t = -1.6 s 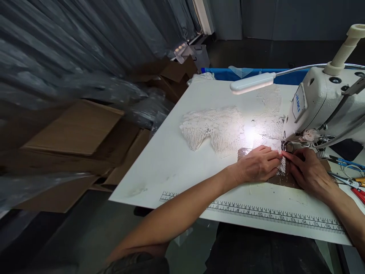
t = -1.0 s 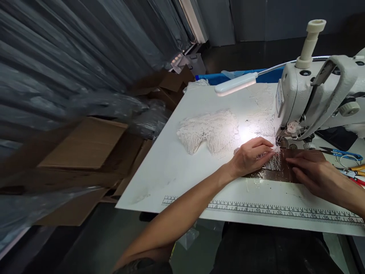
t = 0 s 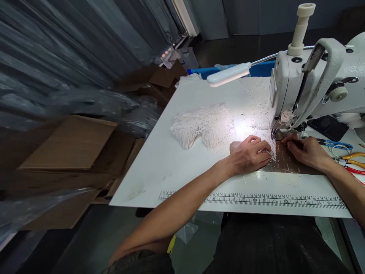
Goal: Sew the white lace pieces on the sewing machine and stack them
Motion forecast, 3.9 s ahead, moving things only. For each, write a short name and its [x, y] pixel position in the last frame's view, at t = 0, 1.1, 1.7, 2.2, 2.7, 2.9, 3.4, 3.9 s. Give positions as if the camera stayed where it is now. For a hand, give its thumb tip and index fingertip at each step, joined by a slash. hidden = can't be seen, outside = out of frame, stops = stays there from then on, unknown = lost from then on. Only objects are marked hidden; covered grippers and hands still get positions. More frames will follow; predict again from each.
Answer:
white lace piece: [263, 144] [261, 142] [259, 136] [257, 132] [257, 128] [256, 126] stops
left hand: [271, 155]/[268, 157] [270, 164]/[267, 160] [269, 159]/[269, 153] [267, 157]/[270, 148] [269, 154]/[270, 144] [269, 155]/[271, 141] [269, 154]/[272, 136] [266, 140]/[270, 133]
right hand: [288, 142]/[281, 142] [281, 154]/[271, 150] [279, 149]/[271, 141] [280, 150]/[272, 145] [280, 151]/[274, 144] [287, 143]/[283, 147] unknown

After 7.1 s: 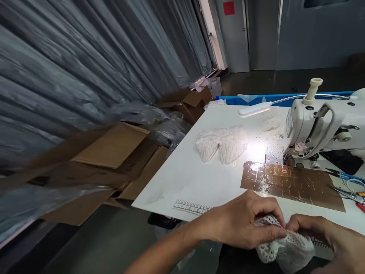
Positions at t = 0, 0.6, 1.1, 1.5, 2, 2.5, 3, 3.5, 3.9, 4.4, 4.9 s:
white lace piece: [285, 245] [287, 186] [286, 184] [291, 185] [265, 181] [269, 177] [269, 177] [269, 178] stops
left hand: [286, 234]/[285, 231] [272, 156]/[273, 154] [277, 148]/[281, 149] [278, 200]/[282, 183] [270, 178]/[267, 158] [269, 174]/[265, 153] [268, 169]/[261, 153] [268, 172]/[262, 154] [267, 172]/[261, 154] [267, 172]/[261, 154] [280, 176]/[280, 171]

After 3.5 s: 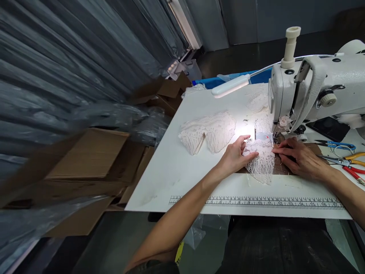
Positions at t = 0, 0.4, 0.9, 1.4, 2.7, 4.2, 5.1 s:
white lace piece: [260, 159] [260, 159] [260, 159] [262, 160] [264, 154] [266, 148] [266, 151]
left hand: [258, 153]/[250, 137] [257, 153]/[250, 137] [257, 153]/[250, 136] [270, 155]/[269, 151] [271, 153]/[272, 143] [270, 145]/[271, 138] [271, 159]/[268, 157]
right hand: [281, 155]/[271, 151] [281, 160]/[270, 159] [280, 162]/[269, 161] [282, 162]/[270, 161] [281, 159]/[269, 156] [281, 153]/[273, 148] [289, 146]/[283, 146]

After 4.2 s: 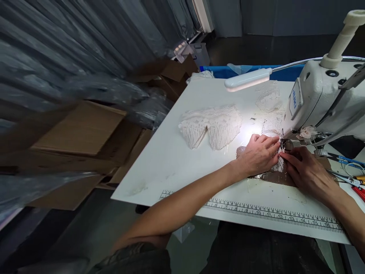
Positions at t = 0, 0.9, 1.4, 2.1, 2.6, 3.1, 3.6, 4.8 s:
white lace piece: [272, 154] [273, 158] [272, 157] [273, 154] [273, 155] [272, 154] [272, 151] [269, 137]
left hand: [278, 152]/[279, 144] [278, 168]/[274, 164] [279, 163]/[275, 163] [279, 163]/[278, 165] [276, 167]/[274, 168] [276, 168]/[273, 171] [274, 177]/[271, 171] [275, 166]/[279, 156]
right hand: [288, 163]/[279, 155] [299, 157]/[290, 154] [282, 171]/[280, 166] [288, 173]/[278, 170] [289, 167]/[279, 155] [290, 166]/[279, 157] [288, 167]/[278, 159] [288, 162]/[280, 152]

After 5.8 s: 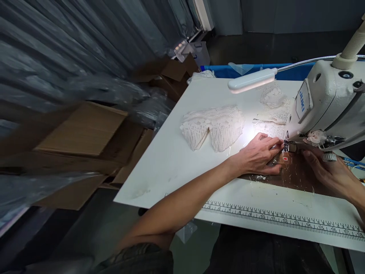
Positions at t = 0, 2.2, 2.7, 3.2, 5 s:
white lace piece: hidden [195, 131] [194, 131] [191, 131] [298, 243]
left hand: [282, 165]/[282, 150] [192, 117]/[194, 117] [195, 115]/[200, 116] [197, 119]/[201, 121] [282, 225]/[309, 215]

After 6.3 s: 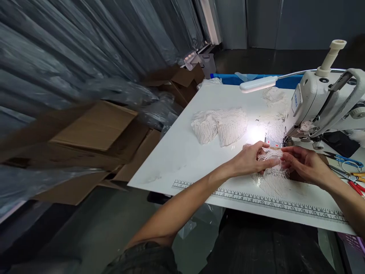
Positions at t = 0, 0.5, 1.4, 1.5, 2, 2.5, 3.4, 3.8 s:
white lace piece: [273, 167] [268, 168] [267, 163] stops
left hand: [278, 159]/[272, 149] [266, 161]/[264, 154] [262, 152]/[261, 146] [263, 151]/[260, 144] [262, 152]/[263, 146] [263, 151]/[261, 144] [262, 150]/[260, 142] [268, 149]/[266, 149]
right hand: [280, 156]/[277, 154] [281, 188]/[279, 185] [287, 164]/[278, 156] [287, 162]/[277, 154] [289, 163]/[278, 158] [290, 166]/[277, 161] [288, 168]/[277, 163] [288, 168]/[277, 163]

